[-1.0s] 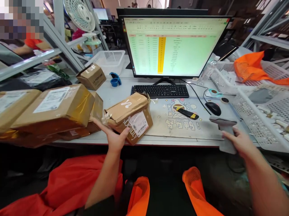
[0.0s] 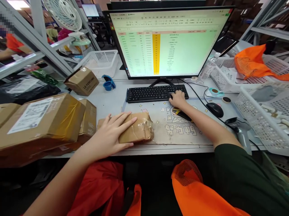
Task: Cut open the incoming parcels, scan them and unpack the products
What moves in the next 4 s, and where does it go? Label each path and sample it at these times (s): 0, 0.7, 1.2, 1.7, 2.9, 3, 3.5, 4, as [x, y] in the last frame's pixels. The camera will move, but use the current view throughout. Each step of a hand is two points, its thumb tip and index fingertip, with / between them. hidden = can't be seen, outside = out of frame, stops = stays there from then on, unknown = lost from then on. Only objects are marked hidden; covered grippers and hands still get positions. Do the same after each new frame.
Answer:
brown cardboard parcel with clear tape: [131, 128] [138, 116] [139, 121] [134, 122] [163, 147] [164, 147] [164, 148] [146, 153]
black and yellow utility knife: [183, 115] [188, 126] [172, 126] [196, 125] [188, 161] [189, 160] [194, 145] [181, 168]
left hand: [132, 142]/[136, 118] [156, 131]/[153, 118] [157, 130]/[152, 113] [126, 126]/[118, 120] [163, 160]/[154, 134] [164, 159]/[154, 134] [165, 158]/[154, 136] [135, 175]/[129, 145]
right hand: [170, 97]/[172, 96] [189, 131]/[185, 123] [175, 131]/[172, 122] [197, 130]/[194, 125] [193, 168]/[190, 157] [193, 167]/[192, 156] [198, 149]/[195, 140] [189, 180]/[183, 163]

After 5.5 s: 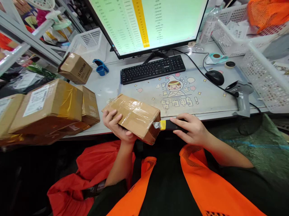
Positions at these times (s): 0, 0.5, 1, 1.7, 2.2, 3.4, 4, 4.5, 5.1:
black and yellow utility knife: [169, 125] [189, 101] [142, 110] [135, 107] [161, 102] [130, 112] [197, 93] [186, 100] [186, 100]
left hand: [129, 135]/[123, 117] [133, 142]/[124, 125] [147, 116]/[134, 116] [147, 118]/[135, 117] [149, 120]/[136, 117] [146, 116]/[135, 118] [134, 125]/[131, 122] [133, 111]/[133, 96] [118, 91]/[124, 90]
right hand: [174, 130]/[168, 119] [191, 103]/[189, 96] [144, 117]/[141, 109] [128, 113]/[141, 115] [157, 110]/[166, 105] [126, 120]/[135, 117] [193, 96]/[196, 93] [150, 115]/[156, 97] [157, 124]/[158, 124]

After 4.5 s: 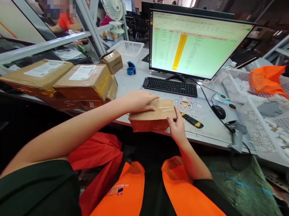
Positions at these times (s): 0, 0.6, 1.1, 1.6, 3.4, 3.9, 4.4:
light blue and white product box: hidden [151, 113] [154, 113] [153, 119] hidden hidden [154, 104]
left hand: [155, 110]/[157, 99] [149, 91]/[151, 93] [147, 124]/[146, 122] [147, 127]/[143, 123] unknown
right hand: [168, 117]/[174, 106] [172, 126]/[174, 126] [170, 121]/[165, 122] [184, 118]/[187, 120] unknown

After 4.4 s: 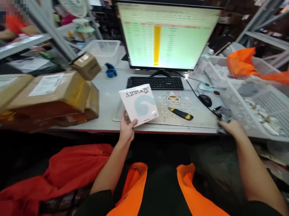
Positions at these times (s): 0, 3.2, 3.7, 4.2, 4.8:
gray barcode scanner: [224, 116] [204, 111] [204, 111] [209, 113] [192, 115]
brown cardboard parcel with yellow tape: [53, 95] hidden [55, 95] [92, 99] [134, 104]

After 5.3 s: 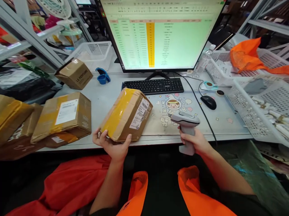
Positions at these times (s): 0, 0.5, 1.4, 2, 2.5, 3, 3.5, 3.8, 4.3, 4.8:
gray barcode scanner: [186, 127] [210, 120] [213, 117] stops
black and yellow utility knife: [182, 121] [182, 121] [181, 121] [153, 137] [151, 133] [158, 122] [180, 125] [171, 140] [151, 132] [175, 99]
brown cardboard parcel with yellow tape: [127, 115] [116, 118] [118, 116] [121, 119] [121, 119] [121, 119] [115, 117] [120, 127] [118, 124] [116, 125]
left hand: [130, 133]/[109, 131] [108, 136]/[95, 125] [139, 127]/[135, 115] [140, 130]/[134, 119] [139, 131]/[134, 119] [140, 130]/[135, 119] [112, 134]/[102, 120] [117, 141]/[122, 124] [134, 135]/[127, 125] [134, 138]/[125, 125]
right hand: [180, 135]/[179, 130] [208, 119]/[212, 121] [168, 107]/[170, 103] [155, 145]/[156, 133] [152, 140]/[153, 129] [157, 126]/[158, 117] [179, 130]/[179, 123] [170, 146]/[168, 135] [152, 138]/[152, 127] [172, 105]/[174, 100]

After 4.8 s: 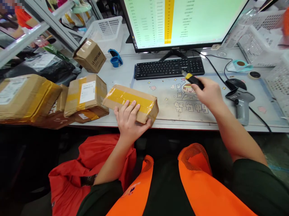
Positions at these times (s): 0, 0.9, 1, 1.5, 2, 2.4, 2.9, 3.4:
black and yellow utility knife: [194, 80] [171, 103] [192, 80] [167, 109] [152, 104] [191, 94] [206, 99] [206, 99]
brown cardboard parcel with yellow tape: [131, 104] [132, 104] [131, 104] [148, 107] [143, 107] [146, 107] [148, 109] [144, 106]
left hand: [148, 119]/[140, 105] [150, 116]/[143, 107] [149, 118]/[142, 106] [145, 114]/[140, 107] [147, 114]/[143, 111] [147, 116]/[141, 113] [155, 97]/[160, 82] [148, 77]/[153, 77]
right hand: [191, 87]/[192, 83] [173, 102]/[173, 94] [188, 88]/[187, 85] [167, 114]/[163, 105] [149, 108]/[158, 106] [189, 99]/[196, 98] [173, 97]/[173, 90] [165, 109]/[168, 103]

